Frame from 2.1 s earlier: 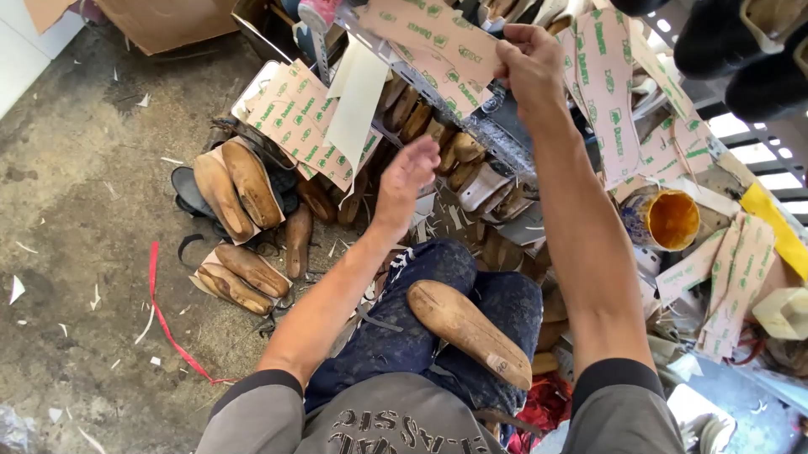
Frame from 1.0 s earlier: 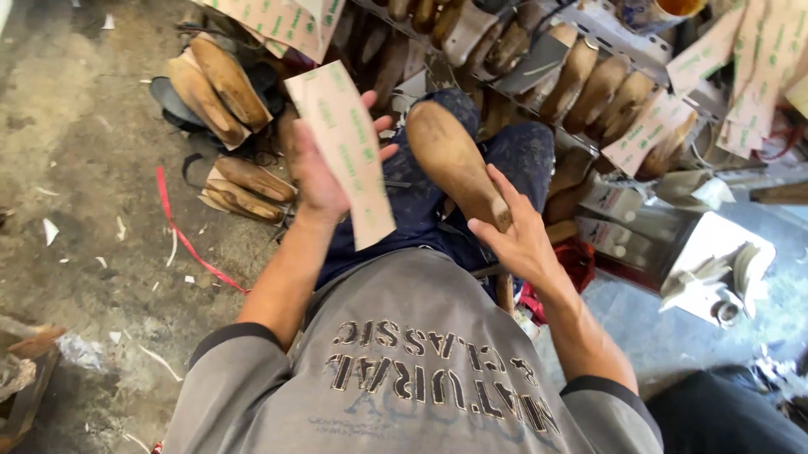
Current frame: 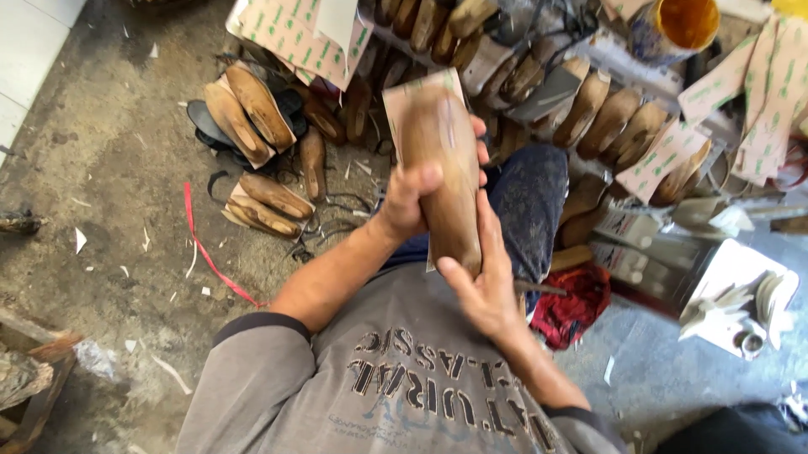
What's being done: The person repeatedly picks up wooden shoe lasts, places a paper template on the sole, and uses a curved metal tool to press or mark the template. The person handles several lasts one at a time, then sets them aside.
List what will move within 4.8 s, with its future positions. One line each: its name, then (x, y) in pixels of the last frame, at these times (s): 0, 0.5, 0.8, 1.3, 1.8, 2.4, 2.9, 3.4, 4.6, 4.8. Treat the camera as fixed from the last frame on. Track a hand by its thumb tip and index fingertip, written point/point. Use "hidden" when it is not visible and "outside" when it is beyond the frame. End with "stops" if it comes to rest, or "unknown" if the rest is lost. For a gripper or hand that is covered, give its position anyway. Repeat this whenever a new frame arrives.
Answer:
wooden shoe last: (443, 180) (415, 153) (428, 166) (462, 186) (505, 148) hidden hidden hidden hidden hidden
pink paper sole template with green print: (404, 107) (427, 243) (416, 65) (428, 116) (491, 76) (512, 160) (516, 157) (514, 156) (505, 158) (505, 158)
left hand: (438, 174)/(478, 125) (382, 102)/(429, 93) (400, 148)/(450, 86) (453, 196)/(507, 140) (504, 197)/(506, 146) (494, 165)/(550, 153) (496, 164)/(552, 151) (497, 165)/(555, 152) (487, 163)/(547, 139) (489, 162)/(545, 138)
right hand: (441, 259)/(484, 194) (491, 238)/(487, 196) (438, 277)/(469, 215) (476, 291)/(498, 221) (506, 241)/(502, 216) outside outside outside (553, 168)/(555, 165) (540, 160)/(540, 158)

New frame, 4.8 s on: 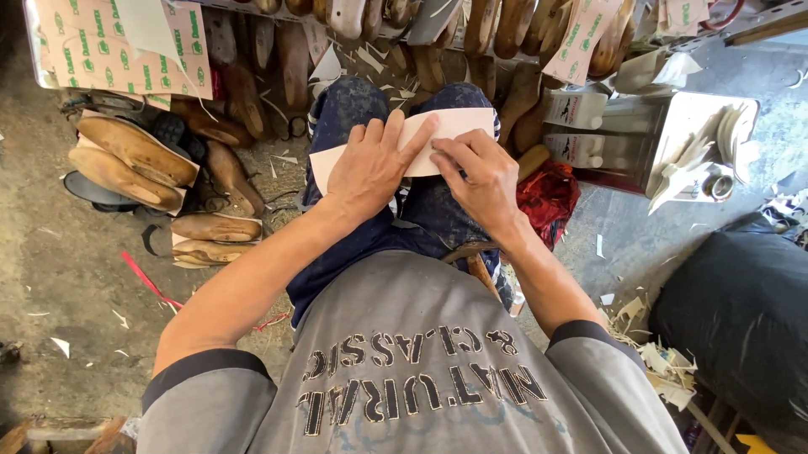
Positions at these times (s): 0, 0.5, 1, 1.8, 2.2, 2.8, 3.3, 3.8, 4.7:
pink paper sole template with green print: (404, 148) (401, 146) (401, 149) (407, 150) (404, 148) (411, 151) (417, 169) (408, 173) (412, 167)
cobbler's hammer with curved metal head: (473, 257) (473, 257) (473, 257) (556, 202) (516, 173) (476, 151) (435, 134) (397, 145) (447, 204)
left hand: (392, 154)/(435, 115) (397, 151)/(444, 121) (393, 150)/(446, 127) (400, 149)/(450, 129) (400, 152)/(446, 131) (408, 155)/(444, 125) (334, 183)/(309, 100) (352, 188)/(351, 161) (355, 191)/(353, 163)
right hand: (436, 149)/(435, 146) (470, 136)/(469, 139) (461, 137)/(463, 138) (540, 208)/(517, 225) (500, 176)/(496, 195) (447, 158)/(456, 148) (395, 173)/(412, 159) (367, 182)/(378, 175) (413, 208)/(409, 216)

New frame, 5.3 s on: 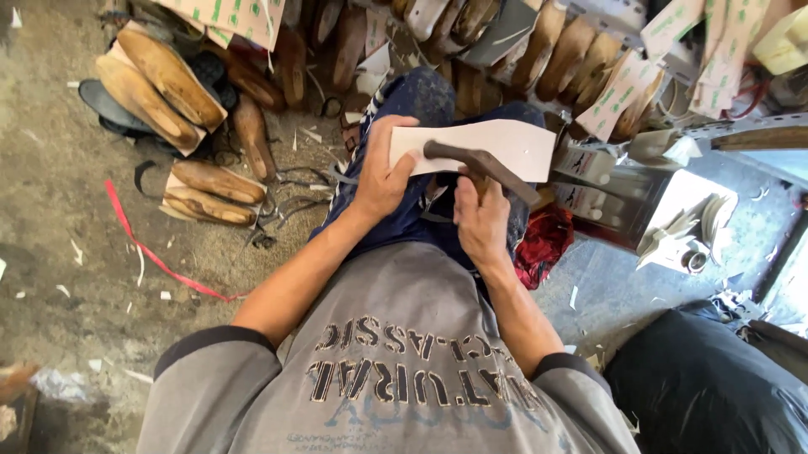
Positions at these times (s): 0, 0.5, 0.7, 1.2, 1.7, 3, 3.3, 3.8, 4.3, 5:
wooden shoe last: hidden (431, 89) (206, 125) (181, 170) (199, 169) stops
pink paper sole template with green print: (472, 146) (509, 58) (186, 99) (166, 174) (191, 187) stops
cobbler's hammer with curved metal head: (480, 169) (496, 252) (513, 254) (505, 256) (504, 267) stops
pink paper sole template with green print: hidden hidden hidden hidden outside outside outside (277, 124) (244, 152) (248, 156)
left hand: (412, 151)/(413, 121) (431, 125)/(421, 54) (278, 154)/(221, 140) (217, 160)/(186, 179) (253, 145)/(243, 133) (387, 85)/(385, 57) (397, 87)/(344, 16) (330, 92)/(372, 76) (349, 59)/(381, 48) (374, 49)/(397, 39)
right hand: (463, 177)/(460, 171) (491, 263)/(484, 266) (503, 267)/(506, 269) (497, 268)/(491, 282) (497, 256)/(515, 271) outside (528, 25)/outside (554, 163)/(552, 158) (508, 153)/(504, 154) (506, 133)/(502, 143)

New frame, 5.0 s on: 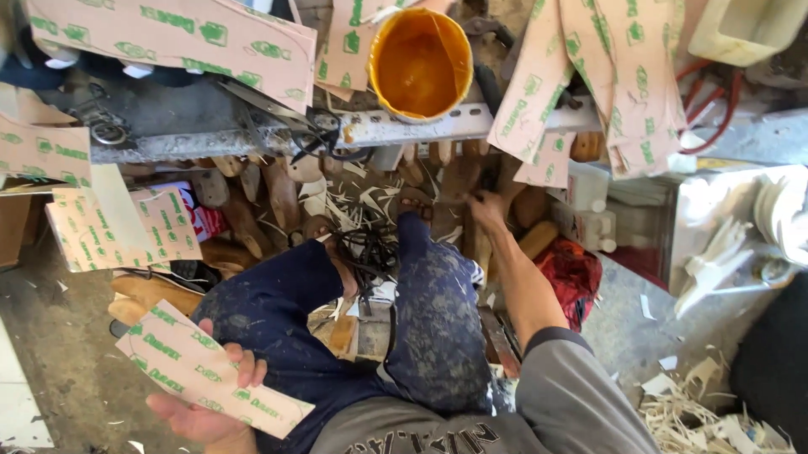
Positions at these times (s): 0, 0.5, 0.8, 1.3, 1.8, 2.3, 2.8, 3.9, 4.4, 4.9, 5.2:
wooden shoe last with black stamp: (461, 177) (444, 179) (448, 175) (517, 291) outside outside outside outside (314, 404) hidden hidden
pink paper sole template with green print: (212, 370) (217, 373) (198, 390) (271, 307) (325, 234) (308, 261) (394, 380) (306, 272) (335, 236) (340, 297) (343, 297)
left hand: (153, 403)/(207, 324) (158, 432)/(209, 347) (139, 426)/(194, 344) (191, 378)/(239, 310) outside/(324, 412) outside outside/(261, 410) outside (327, 429)/(294, 381) (322, 370)/(365, 353) (323, 364)/(372, 344)
right hand: (463, 194)/(469, 198) (430, 200)/(443, 201) (431, 185)/(443, 171) (513, 338)/(513, 312) outside outside outside/(365, 447) outside (421, 440)/(415, 389) outside/(798, 66) (782, 44)/outside

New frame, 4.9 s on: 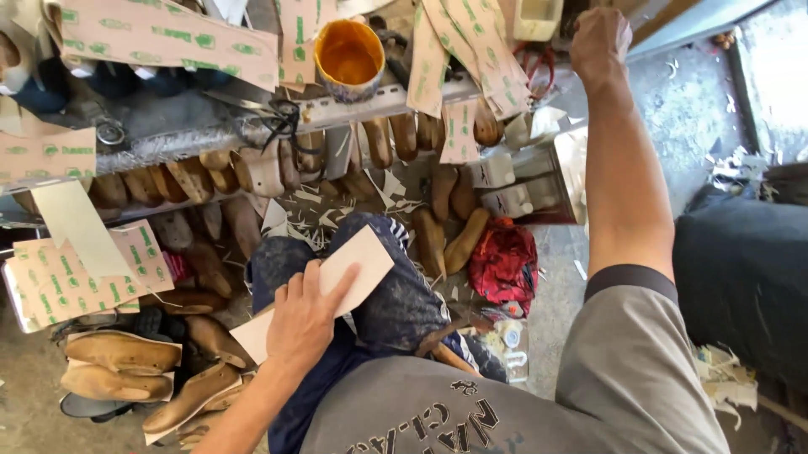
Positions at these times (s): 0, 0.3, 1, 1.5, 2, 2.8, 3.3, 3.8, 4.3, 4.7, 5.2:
cobbler's hammer with curved metal head: (438, 346) (438, 346) (438, 346) (438, 346) (438, 346) (438, 346) (438, 346) (438, 346) (443, 299) (427, 258) (412, 249)
left hand: (319, 296)/(353, 264) (318, 295)/(357, 258) (316, 293)/(357, 259) (320, 291)/(360, 258) (331, 285)/(350, 249) (329, 291)/(340, 256) (331, 290)/(354, 260) (325, 293)/(349, 266) (331, 295)/(357, 268) (329, 296)/(354, 270) (337, 292)/(346, 260)
right hand: (595, 39)/(583, 41) (574, 35)/(585, 28) (565, 48)/(586, 34) (595, 13)/(603, 16) (372, 255)/(373, 256) (352, 275)/(356, 276) (373, 256)/(376, 256) (405, 296)/(436, 300) (422, 317)/(429, 317) (404, 280)/(402, 267) (384, 271)/(394, 267)

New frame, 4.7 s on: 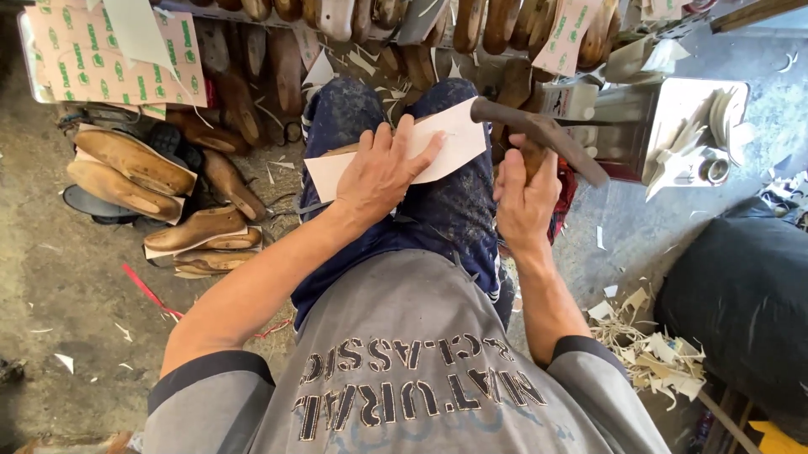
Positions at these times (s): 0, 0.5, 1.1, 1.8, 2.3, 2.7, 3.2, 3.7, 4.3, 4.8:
cobbler's hammer with curved metal head: (537, 139) (514, 129) (492, 134) (410, 124) (405, 120) (429, 138) (441, 182) (465, 179) (483, 232) (492, 252)
wooden shoe last with black stamp: (341, 150) (347, 148) (346, 154) hidden hidden hidden hidden (364, 156) (216, 132) (216, 266)
pink paper sole template with green print: (398, 149) (402, 152) (402, 160) (401, 167) (398, 163) (390, 169) (400, 165) (383, 175) (165, 62) (187, 282)
left hand: (403, 154)/(443, 132) (409, 155)/(433, 121) (429, 195)/(433, 130) (350, 173)/(355, 154) (342, 167)/(354, 149) (342, 169)/(353, 152) (340, 169)/(354, 151) (343, 210)/(339, 183) (258, 180)/(233, 144) (203, 267)/(217, 268)
right hand: (505, 154)/(501, 142) (475, 144)/(488, 143) (451, 146)/(466, 129) (379, 172)/(392, 151) (373, 169)/(386, 147) (407, 163)/(404, 155) (408, 193)/(406, 211) (448, 196)/(444, 196) (476, 245)/(471, 252) (482, 264)/(480, 275)

